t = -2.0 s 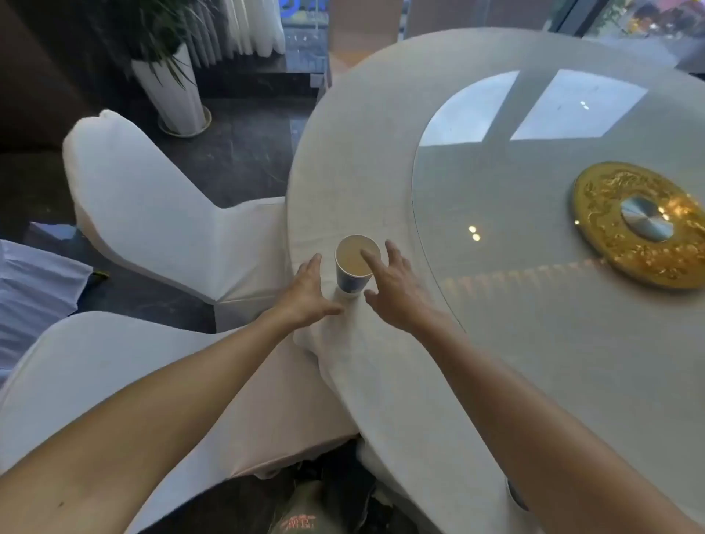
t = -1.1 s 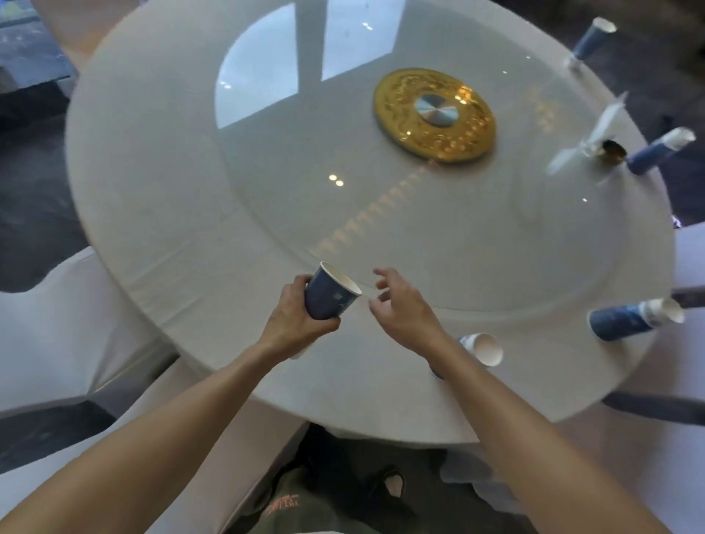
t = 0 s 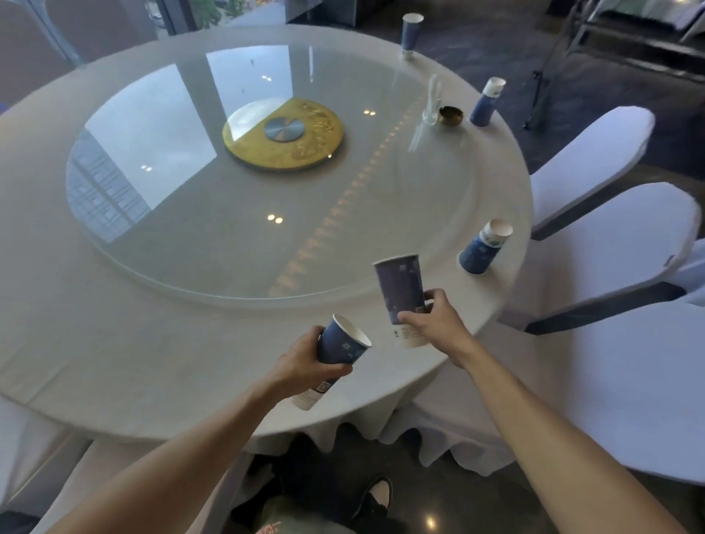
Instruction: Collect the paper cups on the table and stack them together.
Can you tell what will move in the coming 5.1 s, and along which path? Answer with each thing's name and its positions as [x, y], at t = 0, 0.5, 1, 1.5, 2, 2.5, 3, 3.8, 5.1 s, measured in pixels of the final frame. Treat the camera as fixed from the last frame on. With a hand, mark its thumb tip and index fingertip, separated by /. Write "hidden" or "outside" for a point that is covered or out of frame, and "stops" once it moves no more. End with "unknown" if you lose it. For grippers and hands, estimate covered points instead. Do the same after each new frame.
blue paper cup: [336, 350] [416, 343] [431, 302] [432, 284] [448, 276] [487, 282] [528, 289] [527, 344] [534, 363]
blue paper cup: [402, 295] [458, 297] [446, 281] hidden hidden hidden hidden hidden hidden
blue paper cup: [485, 248] [485, 248] [485, 248] [485, 248] [482, 250] [491, 238] [549, 254] [521, 337] hidden
crumpled white tissue: hidden hidden hidden [509, 400] [509, 400] [509, 400] [509, 400] [509, 400] [555, 359]
left hand: [349, 368]/[333, 338] [427, 364]/[409, 327] [440, 326]/[428, 292] [441, 304]/[427, 282] [458, 294]/[438, 277] [500, 300]/[474, 280] [538, 310]/[514, 284] [536, 369]/[513, 336] [540, 385]/[522, 352]
right hand: [398, 316]/[418, 299] [430, 327]/[433, 306] [441, 285]/[449, 273] [459, 259]/[467, 237] [487, 248]/[466, 228] [508, 244]/[515, 237] [553, 263]/[550, 258] [547, 324]/[541, 317] [563, 357]/[563, 358]

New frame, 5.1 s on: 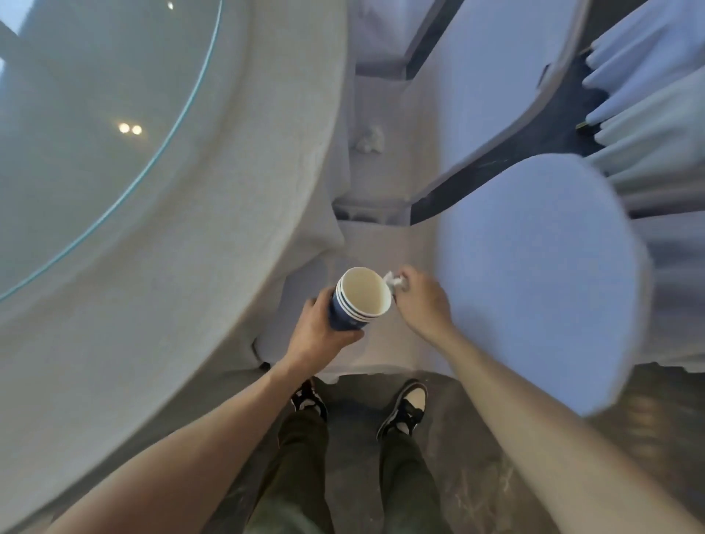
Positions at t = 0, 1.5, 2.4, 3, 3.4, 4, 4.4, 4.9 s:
blue paper cup: [350, 310] [532, 114] [492, 41] [407, 101] [377, 140] [405, 93] outside outside
crumpled white tissue: [370, 140] [370, 140] [370, 140] [370, 140] [370, 140] [400, 76] outside outside
left hand: [365, 336]/[344, 290] [576, 126]/[514, 94] [526, 41]/[468, 37] [430, 91]/[389, 106] [396, 130]/[364, 148] [427, 80]/[389, 103] outside outside
right hand: [400, 281]/[401, 281] [609, 70]/[608, 82] outside [427, 76]/[380, 68] [399, 128]/[368, 142] [404, 63]/[399, 66] outside outside

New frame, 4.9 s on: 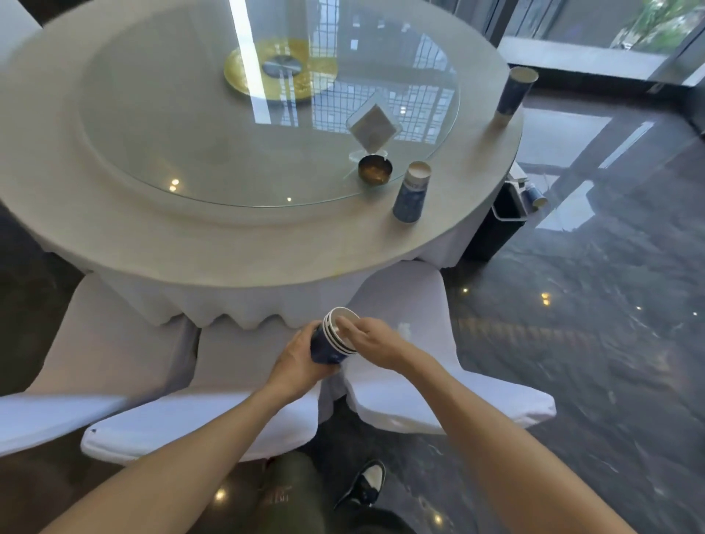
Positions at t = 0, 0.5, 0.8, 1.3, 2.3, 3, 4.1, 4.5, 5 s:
blue paper cup: [328, 344] [353, 325] [361, 310] [363, 320] [388, 303] [371, 274] [348, 264] [370, 234] [448, 211]
blue paper cup: [412, 194] [412, 194] [412, 194] [412, 194] [412, 194] [412, 194] [410, 207] [423, 217] [491, 273]
crumpled white tissue: [404, 330] [404, 330] [404, 330] [404, 330] [418, 278] hidden [362, 252] [379, 219] [453, 184]
left hand: [341, 367]/[327, 326] [364, 346]/[353, 307] [369, 328]/[355, 299] [371, 332]/[356, 308] [398, 319]/[381, 293] [387, 288]/[367, 266] [363, 276]/[343, 255] [385, 244]/[365, 225] [464, 214]/[434, 190]
right hand: [337, 320]/[343, 340] [362, 291]/[358, 315] [392, 277]/[394, 289] [409, 335]/[403, 306] [417, 278]/[420, 278] [382, 258]/[386, 272] [425, 206]/[418, 187] [434, 225]/[447, 215] [491, 296]/[507, 276]

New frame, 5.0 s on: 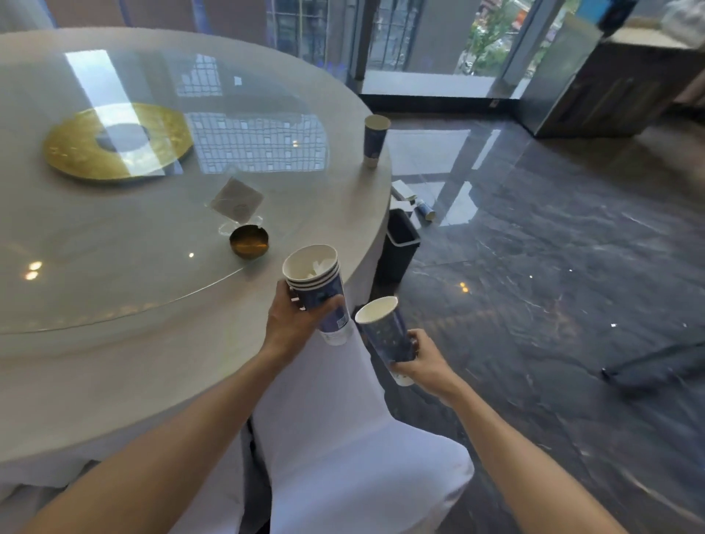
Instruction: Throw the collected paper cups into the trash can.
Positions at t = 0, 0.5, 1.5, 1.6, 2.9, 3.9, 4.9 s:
blue paper cup: [321, 297] [488, 325] [587, 311] [583, 288] [459, 160] [358, 121] [417, 92]
blue paper cup: [387, 337] [507, 384] [593, 339] [587, 316] [473, 178] [371, 135] [427, 103]
blue paper cup: [374, 140] [374, 140] [374, 140] [374, 140] [374, 140] [374, 136] [427, 139]
crumpled white tissue: [319, 266] [479, 285] [588, 301] [583, 280] [452, 158] [349, 121] [408, 92]
left hand: [336, 301]/[303, 276] [513, 334]/[479, 295] [617, 317]/[572, 278] [612, 283]/[566, 261] [477, 151]/[447, 150] [372, 114]/[341, 117] [433, 87]/[406, 89]
right hand: [389, 369]/[401, 340] [515, 423]/[523, 394] [583, 357]/[584, 336] [578, 338]/[577, 318] [475, 191]/[462, 181] [375, 135]/[380, 115] [427, 126]/[425, 115]

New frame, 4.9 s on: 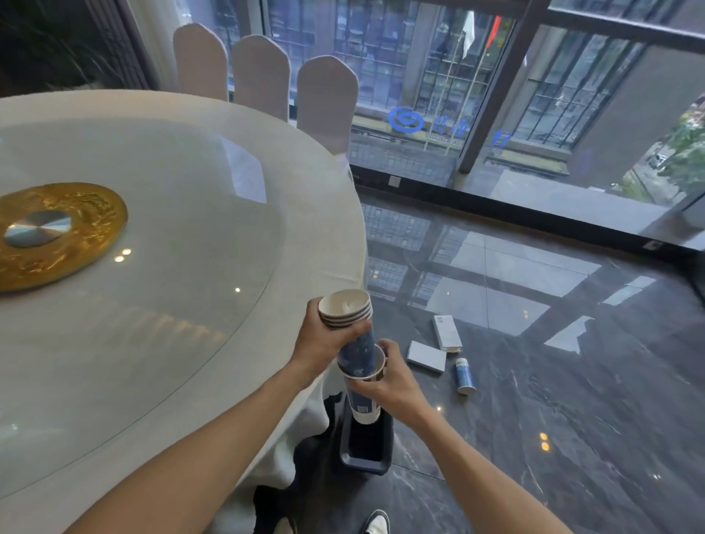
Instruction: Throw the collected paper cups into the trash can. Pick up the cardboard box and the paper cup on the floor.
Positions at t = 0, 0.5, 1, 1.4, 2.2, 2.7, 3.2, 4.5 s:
blue paper cup: [363, 391] [403, 383] [387, 385] [375, 420] [369, 414] hidden hidden hidden
crumpled white tissue: [346, 307] [403, 344] [387, 388] [374, 422] [369, 414] hidden hidden hidden
left hand: [374, 329]/[339, 303] [391, 334]/[398, 337] [378, 382]/[377, 375] [366, 419]/[366, 415] [365, 431]/[363, 427] [405, 387]/[393, 375] [517, 342]/[486, 310] [487, 306]/[467, 286]
right hand: [350, 385]/[373, 350] [397, 370]/[409, 340] [395, 393]/[389, 378] [387, 415]/[384, 418] [385, 429]/[379, 431] [433, 387]/[431, 388] [525, 348]/[530, 325] [499, 302]/[509, 291]

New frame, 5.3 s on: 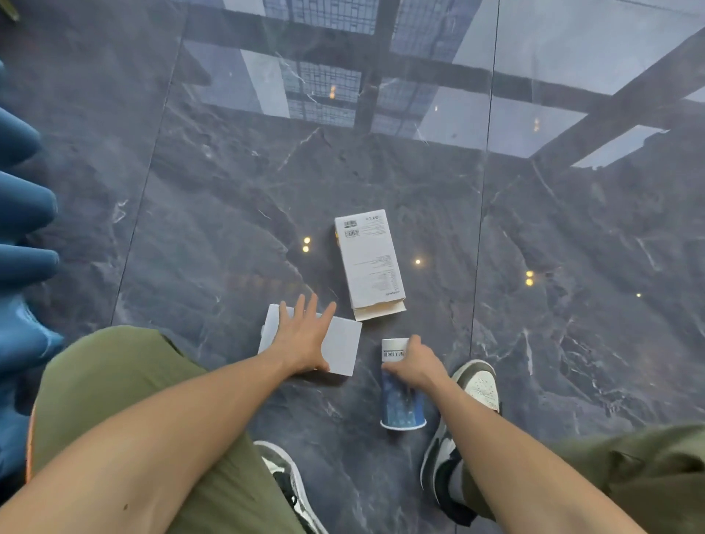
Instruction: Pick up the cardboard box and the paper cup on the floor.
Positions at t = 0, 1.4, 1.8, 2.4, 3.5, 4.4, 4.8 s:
blue paper cup: [401, 388] [405, 283] [392, 295] [385, 307] [388, 306] hidden hidden
plain white cardboard box: [312, 340] [331, 278] [335, 276] [342, 289] [339, 279] hidden hidden
white printed cardboard box: [369, 264] [376, 248] [374, 253] [355, 232] [339, 334] hidden hidden
left hand: [326, 372]/[328, 303] [330, 269]/[322, 269] [331, 267]/[326, 272] [339, 279]/[337, 286] [340, 272]/[335, 278] unknown
right hand: [384, 369]/[407, 355] [398, 258]/[406, 262] [390, 270]/[396, 273] [386, 277]/[377, 290] [384, 276]/[373, 291] unknown

